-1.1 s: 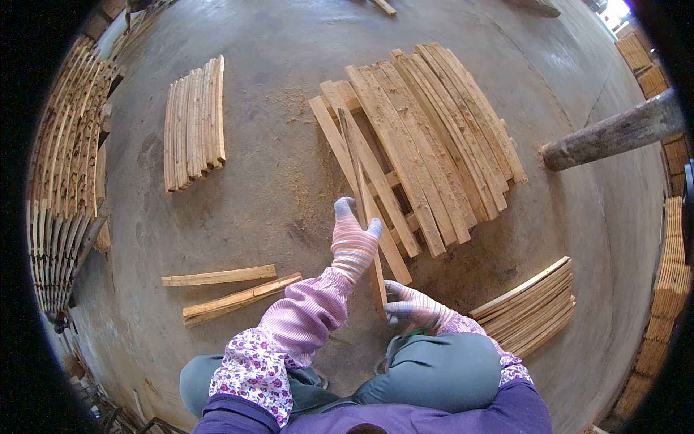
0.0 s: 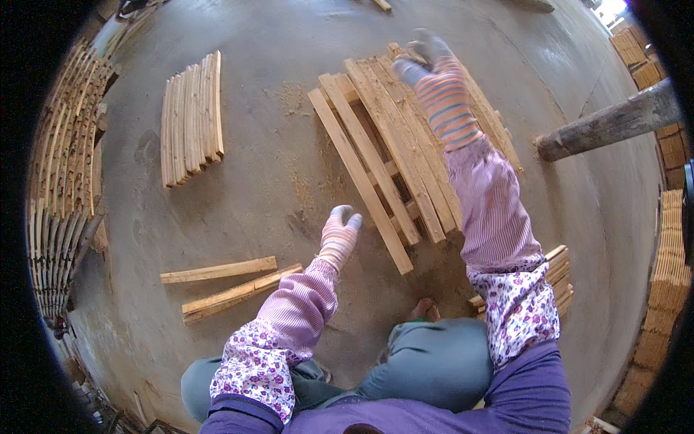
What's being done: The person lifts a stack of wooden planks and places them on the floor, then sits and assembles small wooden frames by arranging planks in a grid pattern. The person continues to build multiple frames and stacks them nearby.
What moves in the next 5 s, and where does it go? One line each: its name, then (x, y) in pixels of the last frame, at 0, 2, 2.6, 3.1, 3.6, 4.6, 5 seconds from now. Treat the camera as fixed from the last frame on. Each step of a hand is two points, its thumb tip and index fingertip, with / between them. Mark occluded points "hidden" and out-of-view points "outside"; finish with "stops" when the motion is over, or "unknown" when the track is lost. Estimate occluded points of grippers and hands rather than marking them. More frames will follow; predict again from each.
curved wooden plank: (370, 156) (535, 265) (532, 259) stops
pale wooden plank: (359, 180) (353, 158) (350, 163) (364, 163) stops
curved wooden plank: (397, 148) (397, 148) (388, 136) (405, 148) (371, 158) (220, 280) (221, 279)
curved wooden plank: hidden hidden hidden hidden (394, 156) (394, 156) (350, 162)
left hand: (357, 217)/(347, 210) (343, 189)/(359, 205) (363, 192)/(359, 188) (370, 208)/(362, 184) (385, 213)/(409, 187) (249, 271)/(248, 245) (304, 252)/(319, 215)
right hand: (390, 80)/(404, 53) (480, 288)/(499, 282) (429, 217)/(431, 195) (448, 193)/(421, 198) (421, 217)/(401, 225) (426, 244)/(447, 213) (397, 263)/(391, 251)

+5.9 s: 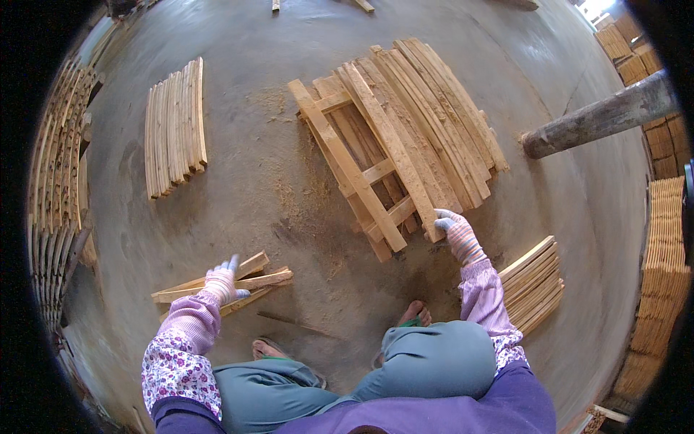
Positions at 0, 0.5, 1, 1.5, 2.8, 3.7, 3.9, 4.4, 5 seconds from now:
curved wooden plank: (222, 289) (224, 297) hidden hidden (239, 289) hidden hidden hidden hidden
curved wooden plank: (395, 146) (423, 140) (504, 238) (511, 268) (505, 265) (519, 247) (519, 247) (519, 247) hidden
wooden plank with bark edge: hidden (392, 150) (392, 150) (392, 150) (404, 133) (329, 176) (240, 197) (217, 288) (224, 271)
curved wooden plank: hidden hidden hidden hidden (408, 145) (408, 145) (408, 145) (407, 147) (505, 233)
left hand: (248, 294)/(237, 261) (247, 304)/(239, 286) (304, 272)/(304, 250) (410, 204)/(407, 180) (446, 227)/(431, 185) (322, 151)/(309, 152) (250, 186)/(238, 176) (216, 301)/(216, 282) (267, 270)/(277, 256)
right hand: (436, 220)/(428, 212) (434, 240)/(429, 224) (481, 257)/(500, 247) (488, 274)/(497, 268) (500, 262)/(512, 251) (362, 291)/(357, 255) (402, 230)/(410, 200) (408, 160)/(398, 144) (498, 236)/(506, 227)

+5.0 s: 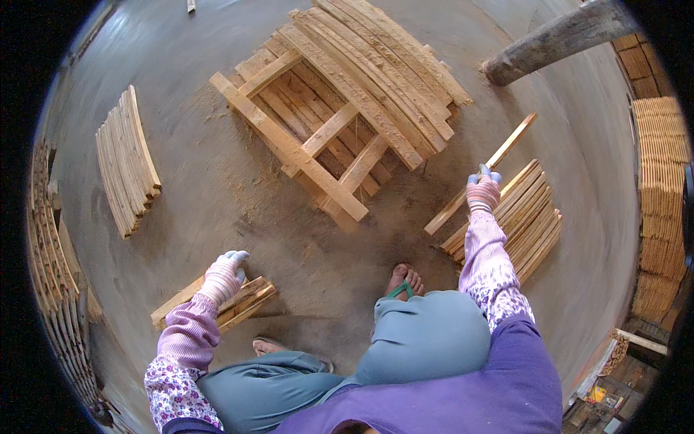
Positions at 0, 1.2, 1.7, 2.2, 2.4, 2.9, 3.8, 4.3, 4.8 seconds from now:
pale wooden plank: (286, 145) (301, 134) (290, 128) stops
curved wooden plank: (481, 174) (494, 187) (494, 187) (494, 187) (494, 187) (494, 187) hidden hidden hidden
curved wooden plank: (356, 95) (349, 102) (299, 127) (301, 127) (305, 127) (298, 126) stops
curved wooden plank: hidden hidden (352, 96) (329, 85) (331, 94) (184, 201) (198, 299) (182, 315) (182, 315)
curved wooden plank: hidden hidden hidden hidden hidden (349, 74) (330, 91) (206, 216) (199, 285)
left hand: (240, 273)/(246, 256) (321, 177)/(306, 151) (340, 172)/(303, 155) (341, 172)/(302, 156) (326, 167)/(293, 151) (191, 182)/(186, 181) (209, 298)/(204, 285) (206, 208)/(196, 200) (213, 293)/(200, 271)
right hand: (475, 177)/(482, 166) (404, 132)/(378, 145) (355, 202)/(345, 179) (390, 174)/(380, 141) (370, 179)/(375, 146) (400, 161)/(392, 123) (383, 161)/(376, 151) (315, 293)/(297, 265) (329, 252)/(317, 232)

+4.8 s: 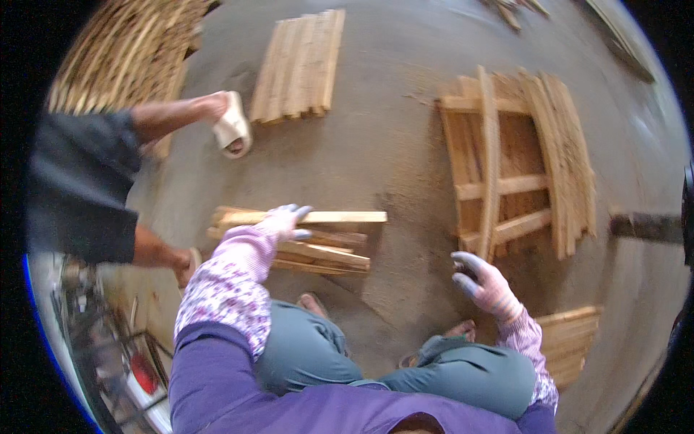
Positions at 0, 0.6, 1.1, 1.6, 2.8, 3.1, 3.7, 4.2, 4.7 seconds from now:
pale wooden plank: (488, 163) (488, 163) (488, 163) (481, 167) (472, 168) stops
curved wooden plank: (304, 218) (313, 248) stops
curved wooden plank: (544, 163) (553, 162) (558, 167) (501, 163) (510, 167) (510, 167) (508, 168) (512, 172) (515, 174)
left hand: (306, 233)/(308, 208) (316, 243)/(315, 218) (483, 215)/(471, 184) (490, 222)/(470, 194) (208, 152)/(192, 118) (166, 149)/(159, 123) (209, 168)/(196, 145) (451, 227)/(462, 208) (274, 34)/(241, 2)
right hand: (457, 278)/(457, 256) (554, 253)/(565, 224) (550, 233)/(544, 227) (497, 248)/(506, 226) (498, 237)/(519, 213) (499, 237)/(518, 214) (499, 241)/(517, 219) (500, 247)/(516, 224) (507, 246)/(523, 223)

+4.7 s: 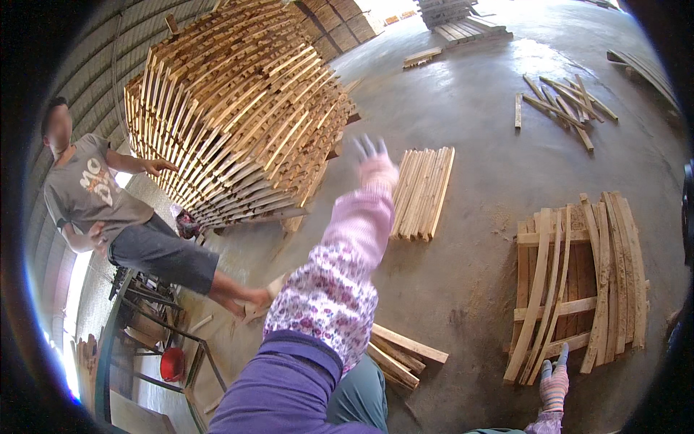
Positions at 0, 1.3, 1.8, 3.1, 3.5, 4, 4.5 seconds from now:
curved wooden plank: (550, 296) (550, 296) (547, 288) (541, 286) stops
curved wooden plank: (562, 295) (556, 293) (553, 289) (546, 290) stops
curved wooden plank: hidden (600, 289) (600, 289) (593, 285) (596, 292) (608, 417) (603, 422)
left hand: (396, 173)/(377, 143) (517, 355)/(511, 336) (531, 347)/(527, 323) (538, 350)/(518, 317) (542, 346)/(523, 310) (540, 333)/(524, 298) (543, 336)/(547, 302)
right hand: (550, 365)/(570, 343) (519, 373)/(548, 349) (512, 369)/(534, 345) (570, 347)/(584, 338) (575, 318)/(591, 298) (581, 418)/(596, 417) (591, 357)/(606, 337)

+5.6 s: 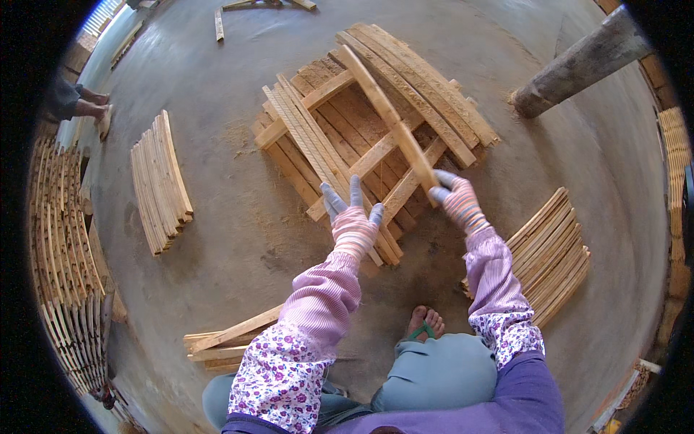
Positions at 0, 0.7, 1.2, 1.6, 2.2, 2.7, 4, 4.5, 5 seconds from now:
curved wooden plank: (394, 122) (368, 146) (348, 166) (344, 162) (346, 161) (353, 166) stops
curved wooden plank: (413, 98) (401, 98) (490, 183) (519, 227) (526, 227) stops
curved wooden plank: hidden hidden hidden hidden (420, 87) (399, 101) (244, 326) (228, 325) (282, 318)
curved wooden plank: hidden hidden hidden hidden (398, 104) (386, 116) (389, 137) (371, 140) (520, 205)
bunch of wooden planks: (430, 84) (430, 84) (430, 84) (430, 84) (409, 99) (417, 114) stops
right hand: (432, 190)/(429, 176) (437, 145)/(430, 116) (463, 251)/(466, 236) (487, 245)/(496, 240) (428, 161)/(448, 110) (426, 153)/(435, 152) (431, 174)/(416, 182) (398, 200)/(401, 173) (480, 230)/(494, 219)

